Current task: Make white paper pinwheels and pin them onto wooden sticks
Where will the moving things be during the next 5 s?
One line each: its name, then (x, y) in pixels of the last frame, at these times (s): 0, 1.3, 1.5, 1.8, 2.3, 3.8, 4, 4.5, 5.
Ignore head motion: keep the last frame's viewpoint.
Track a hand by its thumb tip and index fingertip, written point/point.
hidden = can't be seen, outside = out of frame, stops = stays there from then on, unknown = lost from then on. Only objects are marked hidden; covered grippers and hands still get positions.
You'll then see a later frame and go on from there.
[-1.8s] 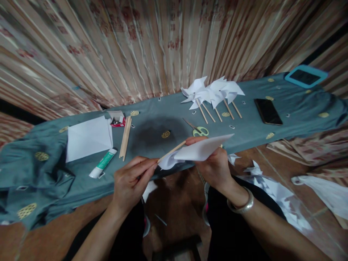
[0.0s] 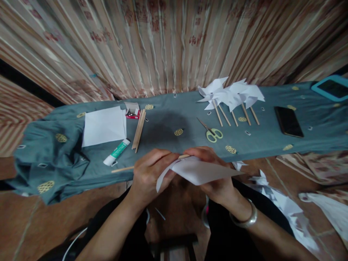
white paper pinwheel: (190, 170) (189, 179) (189, 179) (189, 181) (188, 181) (183, 170) (183, 170) (184, 172) (186, 177)
left hand: (178, 166)/(180, 158) (173, 171)/(176, 163) (174, 171)/(177, 163) (173, 170)/(177, 164) (172, 171)/(176, 163) (171, 163)/(175, 160) (170, 164)/(175, 160) (169, 166)/(175, 160) (171, 169)/(177, 164)
right hand: (190, 169)/(187, 153) (186, 172)/(181, 158) (186, 172)/(181, 158) (187, 171)/(181, 160) (186, 171)/(181, 160) (182, 166)/(178, 154) (182, 166)/(178, 155) (184, 167)/(178, 157) (183, 171)/(179, 162)

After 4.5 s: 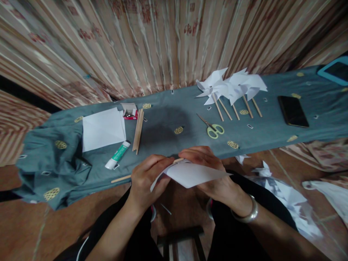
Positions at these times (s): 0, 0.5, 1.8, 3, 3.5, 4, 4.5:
white paper pinwheel: (186, 174) (188, 180) (186, 182) (154, 126) (160, 124) (171, 111) (170, 113)
wooden stick: (154, 169) (155, 172) (155, 172) (156, 156) (163, 152) (172, 141) (173, 142)
left hand: (170, 169)/(176, 163) (173, 172)/(178, 166) (172, 175)/(177, 168) (153, 133)/(152, 131) (160, 134)/(160, 133) (175, 148)/(171, 142) (178, 151)/(173, 147)
right hand: (185, 168)/(179, 159) (184, 173)/(180, 164) (184, 176)/(179, 166) (169, 162)/(167, 157) (161, 174)/(162, 177) (167, 164)/(168, 166) (170, 166)/(170, 166)

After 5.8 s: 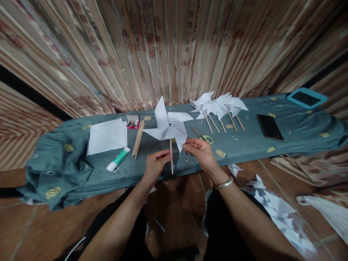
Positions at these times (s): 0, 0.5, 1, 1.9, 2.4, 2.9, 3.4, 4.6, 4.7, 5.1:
right hand: (180, 146)/(184, 144) (172, 151)/(177, 152) (198, 132)/(199, 125) (186, 142)/(186, 139) (179, 146)/(181, 143) (172, 151)/(173, 150) (198, 129)/(199, 123) (184, 141)/(186, 143) (183, 142)/(184, 144) (178, 145)/(179, 149)

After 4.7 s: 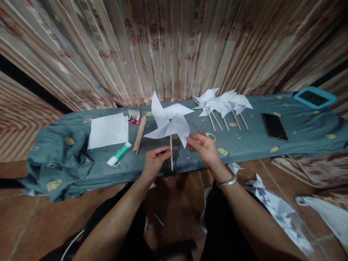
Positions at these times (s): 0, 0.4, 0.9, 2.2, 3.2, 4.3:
white paper pinwheel: (171, 120) (170, 120) (172, 120) (172, 120) (165, 115) (165, 109)
wooden stick: (171, 144) (171, 143) (172, 144) (169, 144) (166, 138) (170, 133)
left hand: (175, 152)/(171, 148) (175, 152)/(171, 147) (176, 152)/(173, 147) (175, 155)/(172, 151) (173, 151)/(170, 147) (175, 144)/(172, 141)
right hand: (186, 138)/(187, 141) (180, 141)/(181, 146) (175, 144)/(177, 149) (189, 126)/(192, 123) (175, 136)/(178, 140) (171, 157)/(172, 158)

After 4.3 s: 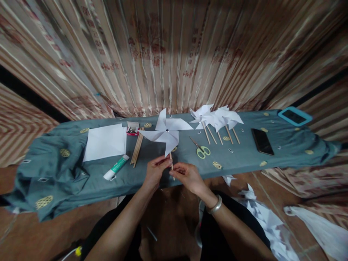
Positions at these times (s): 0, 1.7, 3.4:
white paper pinwheel: (166, 130) (194, 117) (179, 125)
wooden stick: (170, 153) (198, 131) (187, 139)
left hand: (174, 160)/(170, 156) (171, 164)/(173, 170) (165, 191)/(171, 193)
right hand: (169, 172)/(170, 172) (200, 138)/(202, 140) (122, 152)/(123, 153)

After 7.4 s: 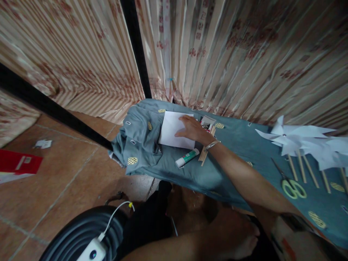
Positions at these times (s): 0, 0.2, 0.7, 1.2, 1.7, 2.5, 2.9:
white square paper sheet: (178, 130) (178, 130) (178, 136) (178, 135) (205, 116) (252, 184) (258, 179)
left hand: (255, 240)/(253, 244) (256, 241)/(252, 243) (263, 248)/(263, 236) (264, 250)/(265, 237) (249, 223)/(249, 230) (257, 217)/(262, 198) (252, 191)/(256, 192)
right hand: (176, 136)/(178, 121) (175, 138)/(181, 121) (182, 126)/(183, 123) (184, 122)/(183, 124) (224, 114)/(220, 115) (282, 193)/(274, 181) (294, 196)/(285, 181)

